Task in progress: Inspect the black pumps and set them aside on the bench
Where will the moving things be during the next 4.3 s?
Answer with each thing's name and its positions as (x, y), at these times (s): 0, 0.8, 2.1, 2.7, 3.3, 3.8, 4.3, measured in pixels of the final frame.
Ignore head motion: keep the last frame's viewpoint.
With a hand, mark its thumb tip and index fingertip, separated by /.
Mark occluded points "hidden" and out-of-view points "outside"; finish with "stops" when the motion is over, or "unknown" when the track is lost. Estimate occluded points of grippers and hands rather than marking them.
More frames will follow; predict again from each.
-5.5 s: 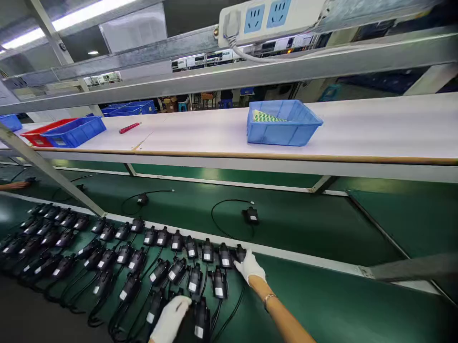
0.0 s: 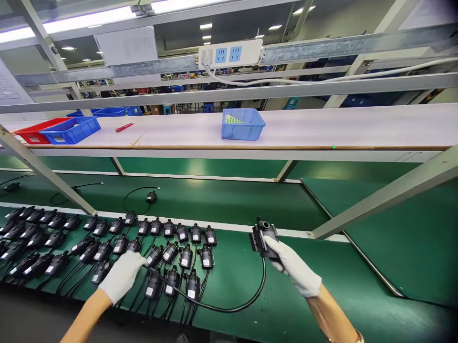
black pump with cable: (265, 239) hidden (129, 257) stops
black pump with cable: (192, 286) (192, 286) (200, 284) (170, 297) (177, 306) (183, 333) (198, 328)
left hand: (139, 264)/(147, 267) (215, 220)/(215, 219) unknown

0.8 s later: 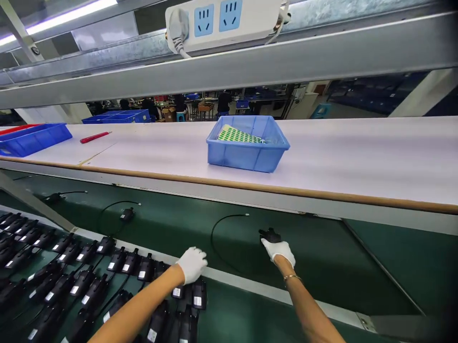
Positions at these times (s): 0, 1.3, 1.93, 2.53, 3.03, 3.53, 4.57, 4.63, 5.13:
black pump with cable: (188, 327) outside hidden hidden hidden hidden hidden hidden hidden

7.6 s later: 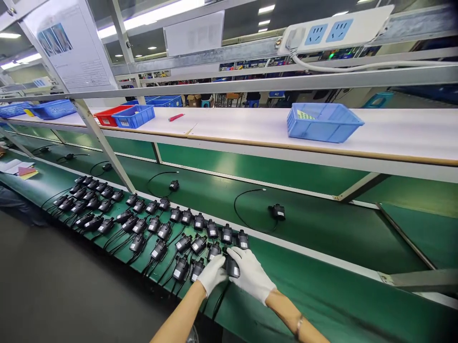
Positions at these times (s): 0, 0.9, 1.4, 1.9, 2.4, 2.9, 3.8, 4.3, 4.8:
black pump with cable: (232, 264) (237, 285) (225, 284) (251, 323) outside outside (281, 309) (284, 311) (303, 323)
left hand: (225, 257)/(234, 258) (214, 259)/(243, 263) (205, 255)/(241, 266) (256, 318)/(229, 269) (249, 330)/(241, 285) (215, 304)/(243, 314) (165, 302)/(172, 324) (156, 293)/(162, 312) (151, 286)/(157, 302)
right hand: (236, 275)/(228, 251) (269, 305)/(266, 314) outside (240, 303)/(237, 266) (252, 322)/(240, 280) (249, 332)/(239, 282) (272, 316)/(256, 274) (272, 318)/(257, 274) (292, 329)/(267, 272)

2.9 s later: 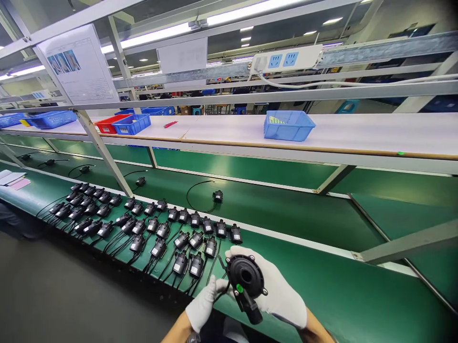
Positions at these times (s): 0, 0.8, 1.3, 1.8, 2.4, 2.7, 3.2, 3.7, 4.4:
black pump with cable: (245, 280) (260, 266) (261, 267) (270, 267) (298, 241) (311, 214) (280, 198) (214, 188) (214, 188)
black pump with cable: (235, 233) (235, 233) (235, 233) (235, 233) (235, 233) (235, 233) (235, 233) (235, 233) (242, 256)
left hand: (212, 276)/(236, 286) (168, 291)/(176, 312) (159, 283)/(166, 302) (154, 276)/(161, 293) (177, 234)/(167, 245) (245, 206)/(237, 203) (220, 242)/(217, 242) (217, 277)/(216, 285) (226, 236)/(254, 244)
right hand: (238, 288)/(230, 253) (255, 274)/(243, 247) (256, 276)/(244, 247) (268, 276)/(251, 244) (295, 246)/(291, 261) (299, 227)/(307, 234) (275, 203)/(280, 204) (232, 236)/(231, 226) (244, 272)/(233, 228)

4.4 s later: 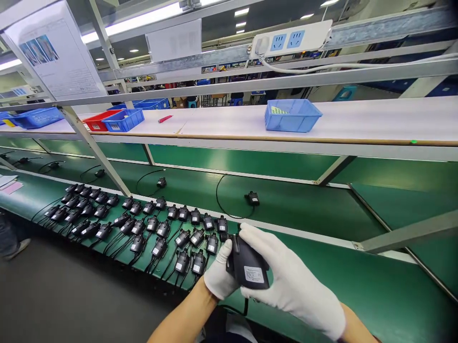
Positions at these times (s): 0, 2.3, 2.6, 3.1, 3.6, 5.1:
black pump with cable: (247, 262) (289, 245) (301, 239) (309, 208) (278, 213) (278, 213)
left hand: (228, 241)/(258, 247) (170, 280)/(167, 292) (197, 226)/(196, 231) (275, 212)/(270, 211) (219, 275)/(220, 276) (159, 199)/(158, 199)
right hand: (249, 278)/(237, 232) (299, 243)/(292, 259) (308, 227)/(310, 239) (312, 199)/(319, 204) (245, 212)/(246, 204) (198, 267)/(197, 252)

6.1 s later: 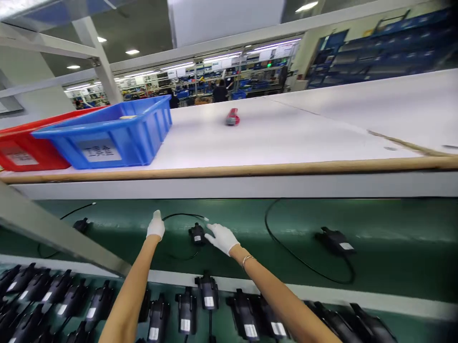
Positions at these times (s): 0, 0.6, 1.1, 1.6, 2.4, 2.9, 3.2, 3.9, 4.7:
black pump with cable: (336, 242) (347, 235) (406, 250) hidden hidden hidden hidden hidden hidden
black pump with cable: (372, 326) (372, 326) (372, 326) (398, 333) hidden hidden hidden hidden hidden
left hand: (167, 218)/(162, 213) (253, 226)/(245, 221) (257, 224)/(249, 218) outside unknown
right hand: (210, 235)/(212, 226) (251, 248)/(252, 242) outside outside unknown

